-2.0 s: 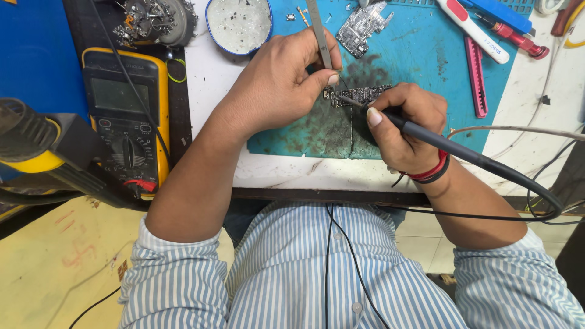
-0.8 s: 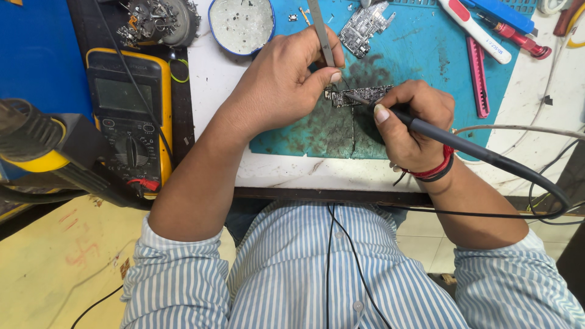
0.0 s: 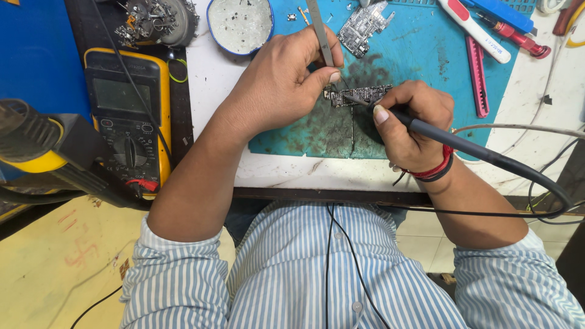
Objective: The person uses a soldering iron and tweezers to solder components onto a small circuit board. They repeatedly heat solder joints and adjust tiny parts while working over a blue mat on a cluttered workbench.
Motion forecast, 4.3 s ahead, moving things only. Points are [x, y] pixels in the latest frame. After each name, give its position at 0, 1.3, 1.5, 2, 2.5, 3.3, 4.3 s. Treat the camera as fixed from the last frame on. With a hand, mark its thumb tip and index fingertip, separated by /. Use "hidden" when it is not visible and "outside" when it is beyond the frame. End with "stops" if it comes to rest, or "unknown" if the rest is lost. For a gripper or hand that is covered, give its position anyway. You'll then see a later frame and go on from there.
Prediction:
soldering iron with dark grey handle: [429, 131] [422, 130] [419, 129] [416, 126] [412, 123] [408, 123] [402, 120]
metal tweezers: [322, 38] [315, 33] [314, 31] [312, 28] [308, 25] [303, 24] [295, 21]
left hand: [336, 74]/[334, 60] [329, 68]/[328, 54] [326, 68]/[325, 55] [324, 64]/[323, 51] [320, 61]/[319, 49] [316, 60]/[315, 50] [310, 59]/[309, 47]
right hand: [380, 107]/[387, 107] [373, 105]/[380, 105] [370, 104]/[377, 104] [366, 101]/[373, 101] [363, 98]/[370, 98] [358, 98]/[366, 98] [352, 95]/[360, 95]

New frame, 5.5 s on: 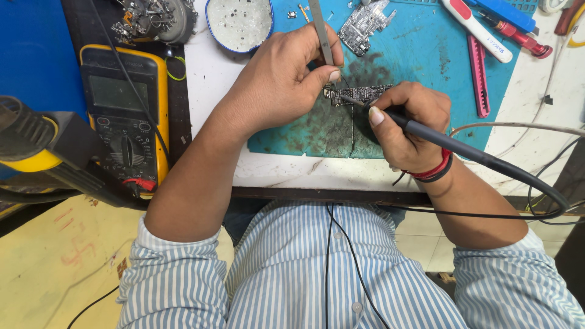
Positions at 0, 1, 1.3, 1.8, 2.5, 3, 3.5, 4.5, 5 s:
soldering iron with dark grey handle: [424, 133] [374, 109] [357, 105] [388, 104] [412, 97] [411, 95] [411, 98] stops
metal tweezers: [323, 37] [302, 26] [296, 19] [300, 27] [307, 16] [307, 13] [308, 15] [309, 19] [311, 22]
narrow dark circuit board: [359, 94] [338, 87] [331, 78] [344, 89] stops
left hand: [334, 73]/[334, 61] [317, 60]/[314, 45] [309, 51]/[304, 37] [318, 50]/[314, 37] [322, 42]/[319, 29] [323, 40]/[320, 26] [323, 43]/[321, 30] [323, 45]/[322, 34] [325, 50]/[323, 37]
right hand: [375, 108]/[382, 108] [347, 94]/[351, 66] [329, 91]/[338, 64] [362, 76]/[379, 57] [367, 74]/[372, 73] [366, 73]/[371, 71] [367, 73]/[373, 74] [365, 77]/[369, 77] [368, 79]/[373, 79]

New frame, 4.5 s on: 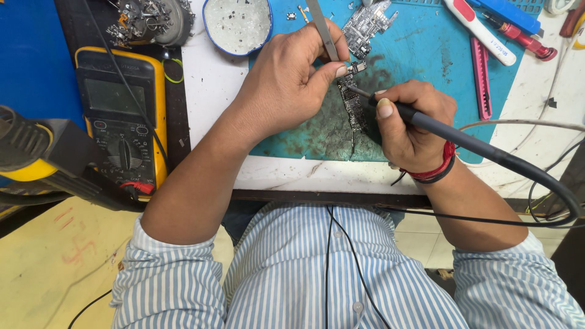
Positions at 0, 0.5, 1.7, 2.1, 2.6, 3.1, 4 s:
soldering iron with dark grey handle: [431, 124] [433, 126] [447, 127] [453, 131] [456, 130] [457, 128] [454, 131]
metal tweezers: [326, 38] [329, 41] [338, 27] [341, 27] [343, 26] [345, 19] [346, 20]
left hand: [341, 65]/[340, 54] [342, 70]/[341, 58] [357, 71]/[355, 56] [360, 72]/[359, 57] [363, 69]/[360, 54] stops
right hand: [384, 98]/[388, 98] [386, 100]/[392, 100] [401, 103]/[405, 101] [404, 105]/[407, 103] [406, 104]/[409, 102] [407, 101]/[411, 99] [405, 104]/[405, 103]

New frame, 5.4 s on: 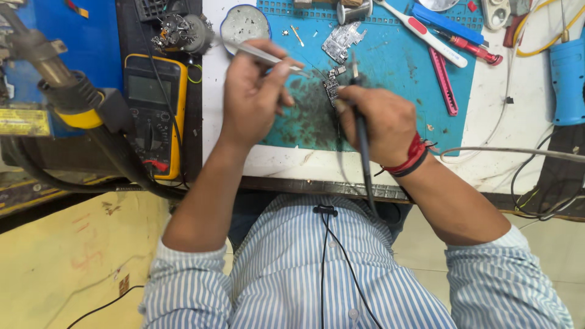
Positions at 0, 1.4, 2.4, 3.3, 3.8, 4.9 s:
soldering iron with dark grey handle: [362, 133] [408, 113] [391, 124] [389, 124] [388, 124] [385, 125]
metal tweezers: [261, 55] [280, 102] [282, 95] [281, 95] stops
narrow dark circuit board: [333, 90] [322, 89] [321, 86] [320, 86] [319, 88] [319, 91]
left hand: [285, 65]/[280, 53] [310, 96]/[306, 91] [311, 90]/[306, 87] stops
right hand: [342, 103]/[343, 92] [368, 98]/[373, 88] [347, 111]/[355, 102] [344, 111]/[353, 102] stops

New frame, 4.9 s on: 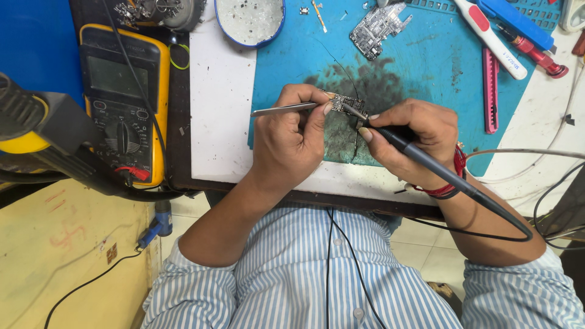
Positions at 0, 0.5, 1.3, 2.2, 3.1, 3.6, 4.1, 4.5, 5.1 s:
soldering iron with dark grey handle: [419, 156] [418, 152] [424, 153] [450, 123] [446, 111] [439, 114] [436, 116] stops
metal tweezers: [290, 109] [290, 106] [293, 102] [275, 106] [328, 10] stops
narrow dark circuit board: [342, 102] [342, 100] [344, 99] [348, 98] [337, 88] stops
left hand: [326, 102]/[323, 98] [325, 99]/[322, 95] [330, 97]/[325, 94] [324, 103]/[320, 92] [343, 66]/[343, 54] stops
right hand: [366, 131]/[378, 122] [366, 129]/[376, 119] [370, 128]/[382, 119] [398, 107]/[396, 95] [392, 95]/[400, 92] [385, 96]/[392, 93] stops

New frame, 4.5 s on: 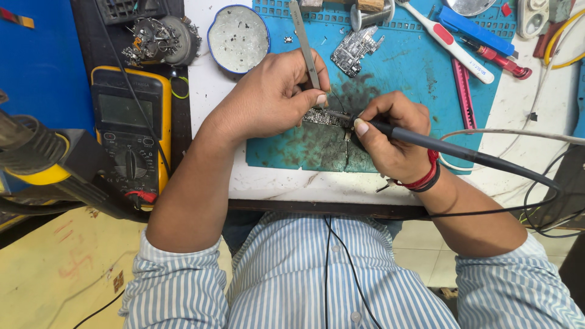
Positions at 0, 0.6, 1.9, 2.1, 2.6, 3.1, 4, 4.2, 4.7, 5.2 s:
soldering iron with dark grey handle: [409, 137] [410, 136] [415, 132] [414, 133] [413, 134] [411, 144] [408, 146] [407, 146] [393, 115] [391, 113]
left hand: [322, 99]/[320, 89] [321, 96]/[321, 86] [322, 90]/[323, 80] [322, 90]/[323, 79] [321, 90]/[321, 81] [321, 88]/[322, 77] [323, 87]/[322, 76] [323, 87]/[323, 76] [326, 75]/[322, 78] [329, 143]/[310, 142]
right hand: [361, 120]/[370, 119] [362, 121]/[369, 118] [367, 114]/[372, 114] [366, 114]/[371, 114] [364, 115]/[370, 115] [366, 117]/[374, 117] [361, 119]/[369, 123] [362, 120]/[370, 123] [361, 96]/[385, 59] [359, 97]/[396, 59]

